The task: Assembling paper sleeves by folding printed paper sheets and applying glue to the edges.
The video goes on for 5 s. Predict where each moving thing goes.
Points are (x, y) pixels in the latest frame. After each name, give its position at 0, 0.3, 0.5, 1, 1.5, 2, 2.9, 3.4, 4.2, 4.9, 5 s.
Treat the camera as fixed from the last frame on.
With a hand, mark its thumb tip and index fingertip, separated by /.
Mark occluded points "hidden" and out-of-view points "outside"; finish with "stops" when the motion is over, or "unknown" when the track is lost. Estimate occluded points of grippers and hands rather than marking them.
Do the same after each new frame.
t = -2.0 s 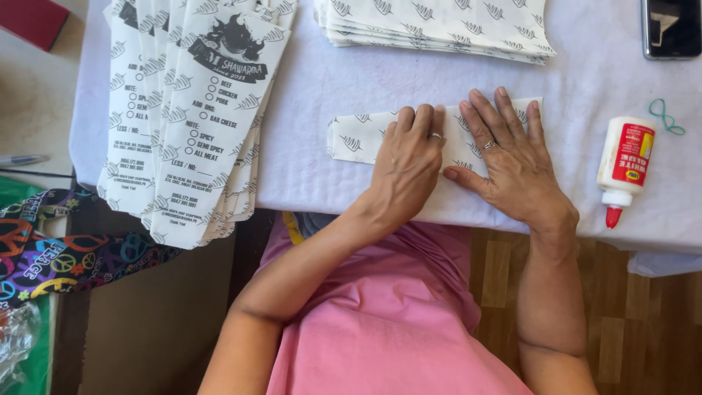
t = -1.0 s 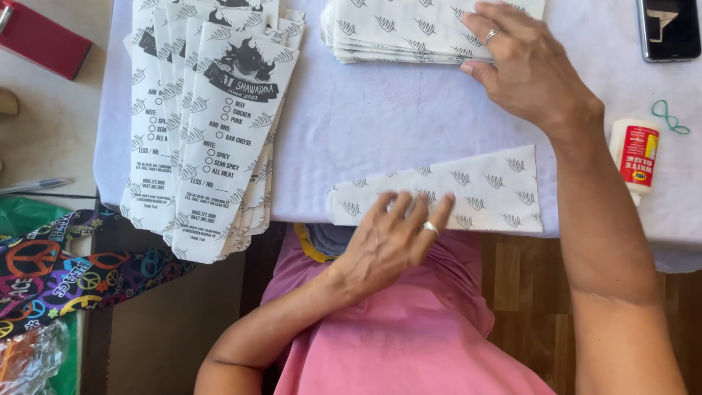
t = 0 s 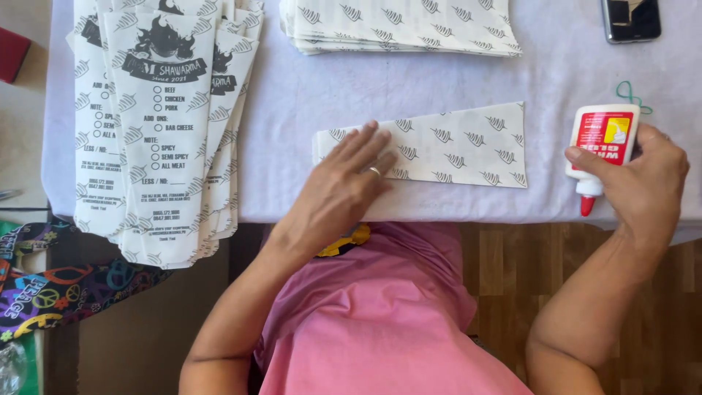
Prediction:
white glue bottle with red tip: (600, 148) (630, 167) (548, 180) (586, 175) (593, 181) (428, 174) (604, 146) (602, 153) (602, 153) (599, 145) (595, 151)
printed paper sleeve: (428, 148) (427, 146) (427, 146) (427, 146) (431, 147) (427, 141) (428, 146) (432, 144) (405, 197) (179, 121) (179, 121)
printed paper sleeve: (406, 16) (406, 16) (406, 16) (406, 16) (406, 16) (406, 16) (406, 16) (406, 16) (406, 16) (432, 135) (428, 138)
left hand: (389, 182)/(393, 152) (394, 171)/(394, 164) (380, 151)/(385, 156) (389, 144)/(377, 147) (391, 140)/(377, 144) (381, 126)/(378, 131) (380, 206)/(399, 177) (364, 217)/(381, 172) (352, 213)/(349, 200) (352, 155)/(351, 134) (394, 174)/(399, 140)
right hand: (575, 152)/(610, 139) (627, 170)/(673, 149) (536, 188)/(596, 179) (572, 179)/(628, 187) (581, 183)/(633, 194) (419, 186)/(462, 169) (616, 145)/(639, 120) (451, 222)/(490, 158) (453, 66)/(457, 16) (577, 153)/(619, 126) (577, 164)/(637, 134)

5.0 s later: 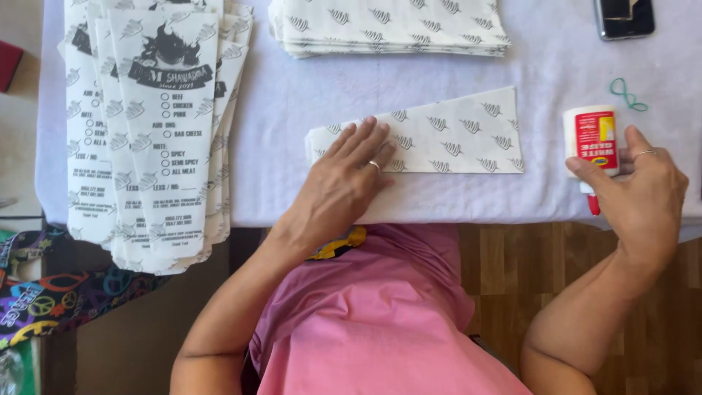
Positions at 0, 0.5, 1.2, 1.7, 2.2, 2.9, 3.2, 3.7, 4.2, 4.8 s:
white glue bottle with red tip: (591, 148) (584, 178) (626, 175) (553, 169) (392, 168) (595, 154) (596, 161) stops
printed paper sleeve: (422, 138) (420, 141) (421, 139) (422, 139) (422, 131) (423, 140) (426, 136) (420, 140) (362, 175) (171, 139)
printed paper sleeve: (395, 19) (395, 19) (395, 19) (395, 19) (395, 19) (395, 19) (395, 19) (395, 19) (395, 19) (412, 133)
left hand: (388, 175)/(392, 141) (380, 153)/(380, 153) (383, 142)/(367, 147) (383, 136)/(369, 142) (375, 117)/(371, 127) (386, 200)/(399, 170) (387, 204)/(403, 171) (374, 228)/(362, 159) (295, 202)/(296, 185) (289, 161)/(292, 147)
right hand: (574, 161)/(634, 130) (569, 184)/(597, 167) (602, 171)/(656, 164) (539, 173)/(571, 170) (376, 186)/(412, 168) (601, 150)/(631, 128) (404, 224)/(425, 154) (487, 196)/(513, 152) (459, 56)/(461, 16) (458, 170)/(464, 146)

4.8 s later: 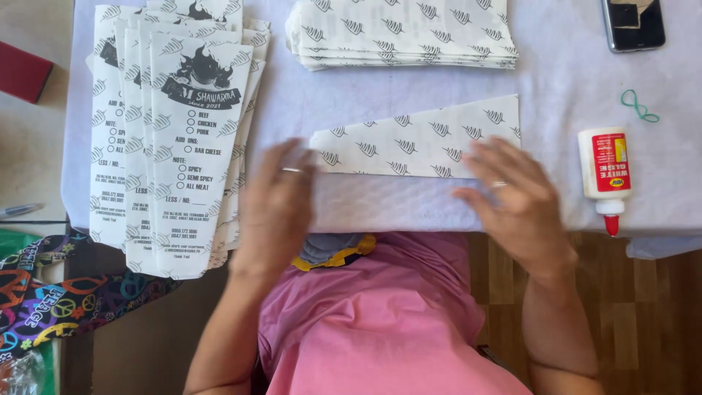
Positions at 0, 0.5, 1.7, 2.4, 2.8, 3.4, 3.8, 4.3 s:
white glue bottle with red tip: (605, 171) (606, 172) (607, 179) (417, 176) (449, 163) (602, 168) stops
left hand: (303, 170)/(306, 156) (392, 175)/(399, 159) (387, 139)/(378, 144) (377, 127)/(375, 133) (381, 150)/(383, 142) (390, 198)/(403, 174) (387, 198)/(402, 177) (376, 183)/(378, 183)
right hand: (467, 179)/(474, 155) (602, 171)/(624, 165) (598, 184)/(645, 180) (412, 192)/(448, 171) (444, 176)/(476, 151) (478, 183)/(494, 146) (460, 223)/(476, 169) (495, 182)/(498, 175)

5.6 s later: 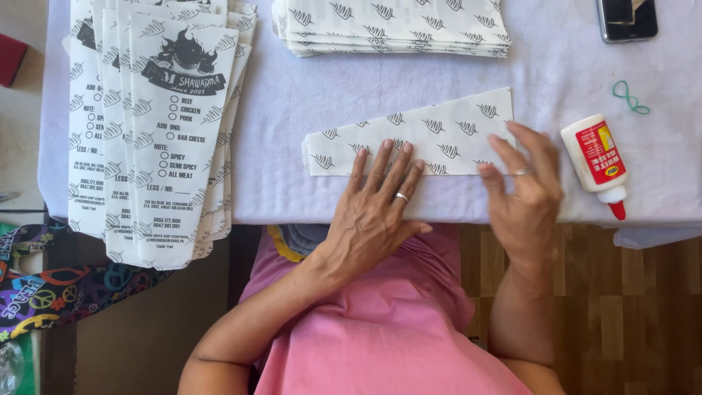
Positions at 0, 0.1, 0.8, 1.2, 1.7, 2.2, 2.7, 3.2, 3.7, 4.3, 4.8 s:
white glue bottle with red tip: (596, 159) (596, 159) (596, 159) (596, 159) (596, 159) (584, 139) (640, 187) (501, 168) (634, 180) (486, 168) (375, 162)
printed paper sleeve: (417, 139) (416, 145) (415, 148) (404, 189) (128, 131) (137, 142) stops
printed paper sleeve: (397, 18) (397, 18) (397, 18) (397, 18) (393, 7) (417, 138) (422, 139) (423, 140) (424, 138) (423, 133) (419, 129)
left hand: (432, 226)/(423, 162) (424, 232)/(422, 166) (412, 241)/(391, 136) (376, 207)/(394, 183) (124, 145)/(105, 140) (354, 171)/(353, 149) (359, 166)/(374, 163) (369, 147)/(355, 152) (370, 143)/(353, 154) (359, 126)/(356, 136) (356, 126)/(356, 131)
right hand: (482, 167)/(491, 141) (439, 175)/(449, 129) (448, 170)/(492, 103) (489, 125)/(497, 92) (446, 55)/(426, 34) (557, 153)/(567, 136) (638, 187)/(680, 162) (483, 173)/(522, 167) (614, 177)/(677, 169) (466, 174)/(509, 171) (368, 180)/(406, 153)

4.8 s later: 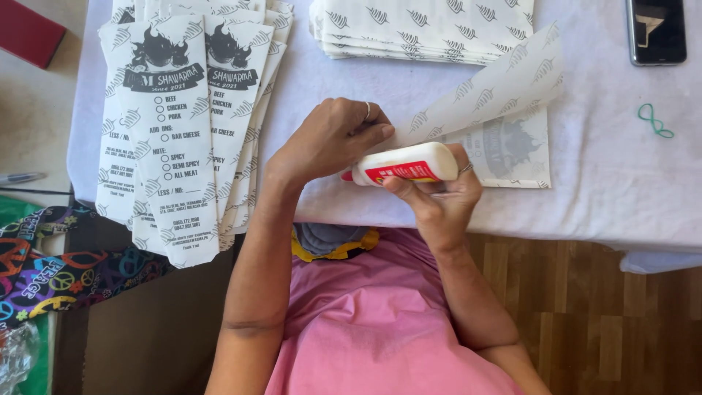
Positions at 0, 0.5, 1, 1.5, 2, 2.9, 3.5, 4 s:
white glue bottle with red tip: (404, 167) (626, 177) (627, 178) (627, 178) (627, 178) (627, 178) (635, 198) (531, 181)
printed paper sleeve: (448, 137) (450, 147) (453, 148) (449, 149) (446, 151) (193, 126) stops
printed paper sleeve: (428, 22) (428, 22) (428, 22) (428, 22) (428, 22) (440, 133) (449, 144) (442, 148)
left hand: (386, 130)/(384, 135) (408, 212)/(426, 161) (407, 226)/(417, 165) (443, 250)/(442, 169) (419, 232)/(439, 178) (243, 148)/(240, 137) (409, 170)/(413, 157) (401, 147)/(389, 152)
right hand: (393, 184)/(433, 160) (628, 169)/(661, 148) (444, 234)/(480, 164) (494, 206)/(520, 155) (517, 126)/(553, 87) (470, 156)/(469, 145) (632, 185)/(657, 182) (530, 188)/(578, 176)

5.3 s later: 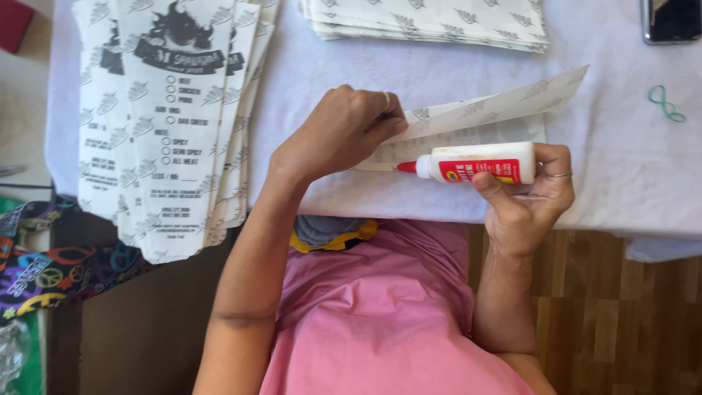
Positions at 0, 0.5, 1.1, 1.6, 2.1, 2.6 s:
white glue bottle with red tip: (475, 166) (479, 151) (636, 172) stops
printed paper sleeve: (444, 129) (442, 128) (448, 135) (445, 135) (429, 169) (192, 112)
left hand: (398, 121)/(392, 130) (398, 133)/(394, 132) (404, 205)/(421, 162) (361, 205)/(353, 145) (382, 205)/(420, 181) (168, 145)/(117, 115)
right hand: (479, 170)/(522, 159) (481, 163)/(531, 136) (537, 180)/(563, 146) (501, 207)/(543, 157) (544, 151)/(550, 143) (455, 51)/(448, 8)

